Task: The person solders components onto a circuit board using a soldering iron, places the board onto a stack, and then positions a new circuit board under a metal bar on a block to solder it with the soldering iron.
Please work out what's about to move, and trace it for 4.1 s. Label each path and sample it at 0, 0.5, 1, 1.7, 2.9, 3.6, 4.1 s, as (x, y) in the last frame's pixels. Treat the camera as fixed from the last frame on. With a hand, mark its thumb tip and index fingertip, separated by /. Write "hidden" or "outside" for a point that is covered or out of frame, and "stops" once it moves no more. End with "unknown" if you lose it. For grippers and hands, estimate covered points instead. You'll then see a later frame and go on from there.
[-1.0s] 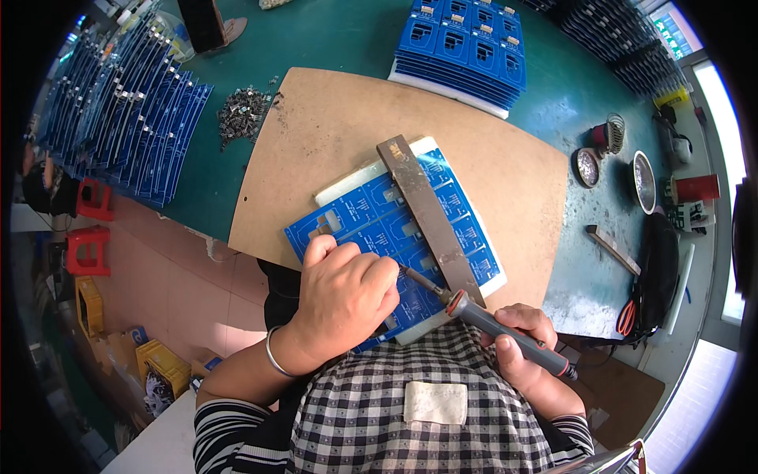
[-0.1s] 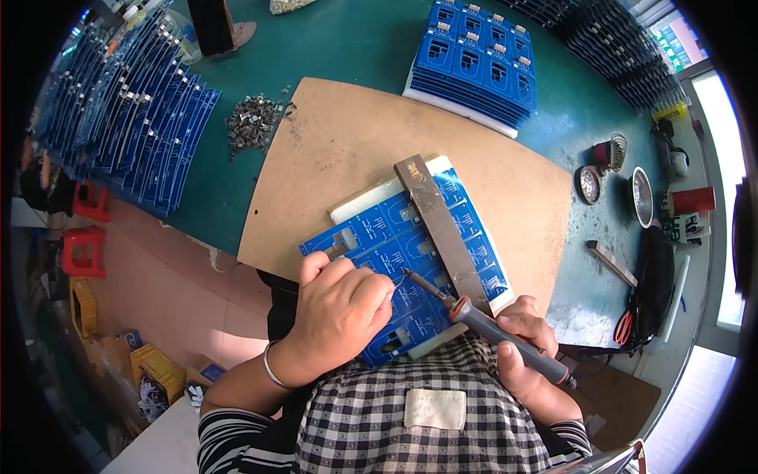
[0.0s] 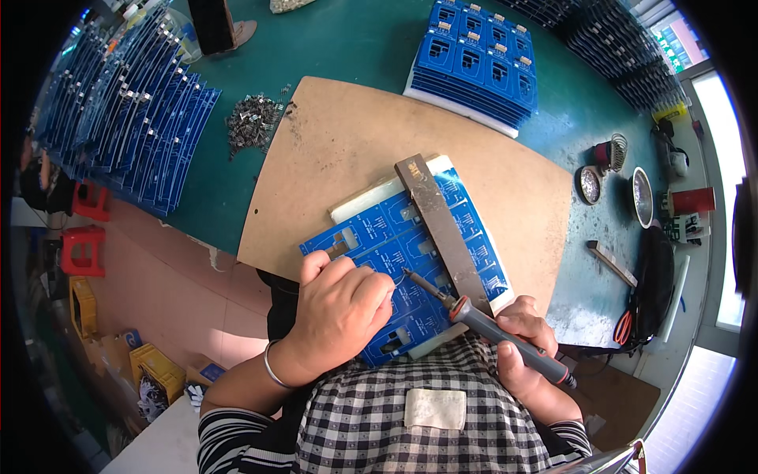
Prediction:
grey soldering iron: (493, 331) (493, 333) (499, 330) (493, 327) (476, 307) (494, 308) (486, 308)
left hand: (378, 290)/(383, 292) (379, 285)/(383, 288) (379, 274)/(382, 279) (383, 269)/(384, 275) (427, 340)/(432, 332) (336, 287)/(331, 288) (335, 288)/(334, 288)
right hand: (491, 347)/(501, 323) (491, 348)/(500, 325) (496, 347)/(508, 322) (491, 345)/(500, 321) (446, 338)/(466, 324) (502, 326)/(497, 297) (491, 323)/(487, 295)

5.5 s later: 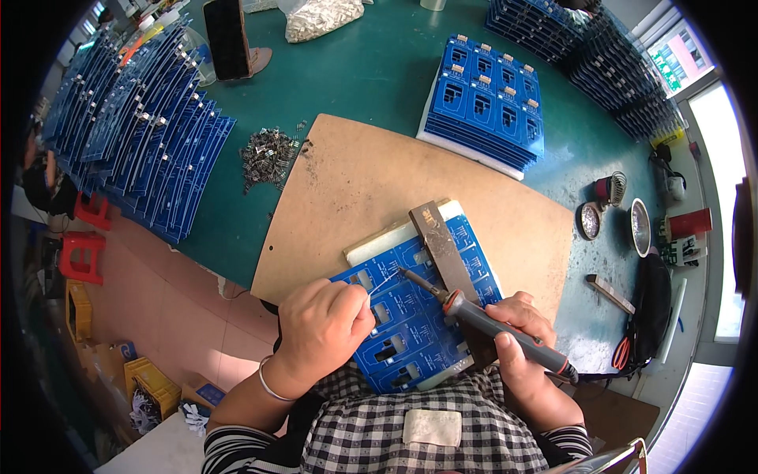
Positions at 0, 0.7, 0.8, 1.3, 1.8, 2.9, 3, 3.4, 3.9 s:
grey soldering iron: (488, 326) (483, 318) (483, 317) (485, 311) (528, 293) (540, 272) stops
thin solder wire: (383, 283) (382, 272) (381, 271) (381, 272) (356, 238) hidden hidden hidden hidden
left hand: (354, 300)/(355, 303) (352, 288)/(354, 294) (352, 287)/(355, 293) (354, 285)/(356, 291) (337, 265)/(336, 262) (414, 251)/(424, 247) (414, 254)/(424, 248) (414, 253)/(424, 249) (417, 246)/(424, 247)
right hand: (491, 339)/(488, 312) (487, 332)/(483, 305) (486, 332)/(481, 305) (488, 321)/(484, 296) (534, 305)/(529, 280) (540, 275)/(533, 261) stops

